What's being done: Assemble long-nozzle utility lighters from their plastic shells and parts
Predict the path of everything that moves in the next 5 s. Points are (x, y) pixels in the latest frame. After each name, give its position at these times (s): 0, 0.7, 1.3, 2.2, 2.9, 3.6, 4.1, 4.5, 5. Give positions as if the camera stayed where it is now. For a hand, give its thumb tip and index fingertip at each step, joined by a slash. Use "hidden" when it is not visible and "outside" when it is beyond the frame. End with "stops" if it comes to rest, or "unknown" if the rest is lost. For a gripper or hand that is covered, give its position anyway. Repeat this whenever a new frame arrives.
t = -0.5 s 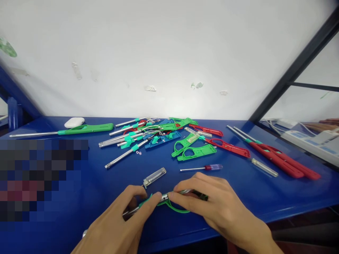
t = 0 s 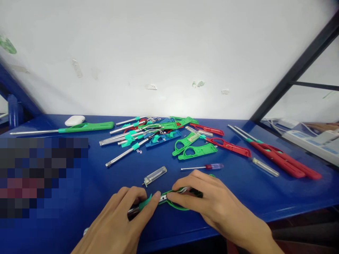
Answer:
metal nozzle tube with teal collar and wires: (136, 209) (127, 205) (126, 202) (123, 205) stops
left hand: (125, 219)/(161, 195) (140, 202)/(155, 199) (139, 206)/(158, 196) (150, 197)/(162, 195) (140, 201)/(173, 190) (139, 201)/(168, 189) (138, 202)/(173, 195) (137, 203)/(171, 198) (137, 201)/(173, 192)
right hand: (180, 198)/(167, 202) (186, 192)/(179, 179) (191, 186)/(188, 189) (188, 190)/(183, 192) (189, 190)/(186, 190) (188, 195)/(183, 193) (188, 194)/(183, 194) (189, 195)/(181, 193) (186, 196)/(179, 192)

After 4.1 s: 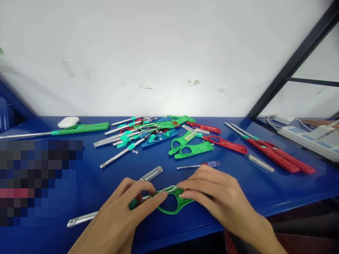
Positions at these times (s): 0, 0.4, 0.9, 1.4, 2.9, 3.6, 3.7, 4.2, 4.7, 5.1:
left hand: (133, 203)/(168, 194) (133, 204)/(167, 198) (132, 202)/(169, 192) (130, 204)/(169, 193) (127, 210)/(167, 194) (130, 204)/(165, 194) (130, 203)/(164, 193) (134, 204)/(166, 199) (132, 204)/(166, 196) (140, 206)/(170, 196)

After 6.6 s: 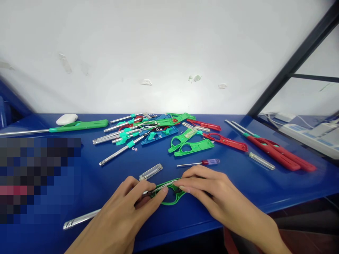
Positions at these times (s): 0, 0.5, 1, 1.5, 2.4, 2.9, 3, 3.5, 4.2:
left hand: (127, 206)/(166, 191) (124, 206)/(167, 191) (128, 206)/(166, 189) (148, 201)/(169, 184) (159, 178)/(165, 189) (153, 179)/(164, 187) (154, 179)/(164, 188) (151, 185)/(165, 191) (150, 190)/(166, 191)
right hand: (184, 187)/(171, 189) (184, 186)/(171, 189) (184, 189)/(170, 192) (187, 188)/(168, 181) (187, 189)/(169, 187) (179, 182)/(174, 183) (177, 183)/(182, 193) (191, 185)/(183, 193) (192, 188)/(180, 192)

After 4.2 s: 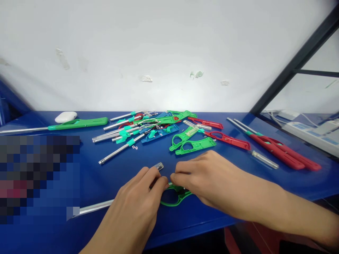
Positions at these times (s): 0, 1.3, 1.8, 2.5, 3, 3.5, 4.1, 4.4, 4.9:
teal plastic trigger: hidden hidden hidden (156, 130) (156, 146) (166, 185) (180, 191) (177, 190) (177, 195)
left hand: (151, 189)/(167, 190) (148, 193)/(168, 185) (134, 173)/(151, 163) (160, 131)/(155, 122) (157, 132)/(157, 137) (164, 177)/(172, 172) (171, 194)/(181, 191) (163, 195)/(177, 183) (151, 193)/(175, 190)
right hand: (193, 187)/(181, 192) (196, 196)/(182, 187) (194, 192)/(185, 188) (192, 191)/(188, 194) stops

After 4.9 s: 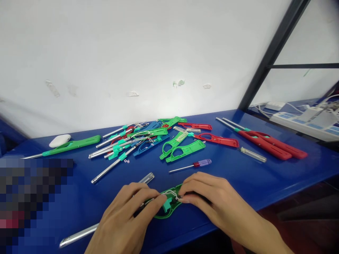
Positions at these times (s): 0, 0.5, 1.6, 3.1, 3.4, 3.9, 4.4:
green lighter shell half: (176, 200) (178, 204) (177, 210) (178, 213) (178, 213) (180, 212) (182, 212)
metal nozzle tube with teal collar and wires: (107, 223) (107, 224) (104, 228) (104, 229) (106, 226) (103, 237) (103, 238)
teal plastic trigger: (167, 204) (167, 205) (168, 206) (170, 210) (170, 209) (172, 212) (174, 209)
left hand: (142, 206)/(165, 200) (147, 203)/(161, 200) (162, 207)/(167, 199) (153, 211)/(167, 206) (148, 205)/(167, 202) (159, 222)/(168, 207) (156, 208)/(171, 200)
right hand: (181, 197)/(179, 201) (181, 194)/(180, 199) (178, 202)/(177, 208) (175, 209)/(180, 208) (175, 210)/(179, 210) (174, 214)/(183, 213) (181, 204)/(185, 209)

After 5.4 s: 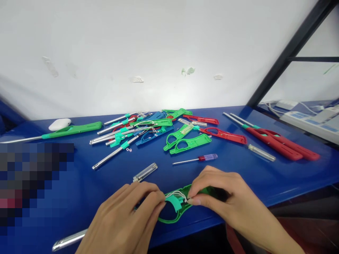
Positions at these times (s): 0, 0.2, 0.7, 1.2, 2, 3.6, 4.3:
metal nozzle tube with teal collar and wires: (103, 226) (103, 226) (103, 226) (102, 225) (99, 230) (98, 232) hidden
left hand: (154, 198)/(166, 201) (154, 200)/(165, 202) (152, 199)/(163, 206) (143, 206)/(163, 205) (143, 212)/(165, 201) (142, 211)/(165, 200) unknown
right hand: (185, 197)/(188, 203) (185, 197)/(189, 203) (185, 201)/(188, 202) (182, 197)/(183, 199) (182, 186)/(181, 198) (184, 201)/(183, 194) (197, 204)/(188, 203)

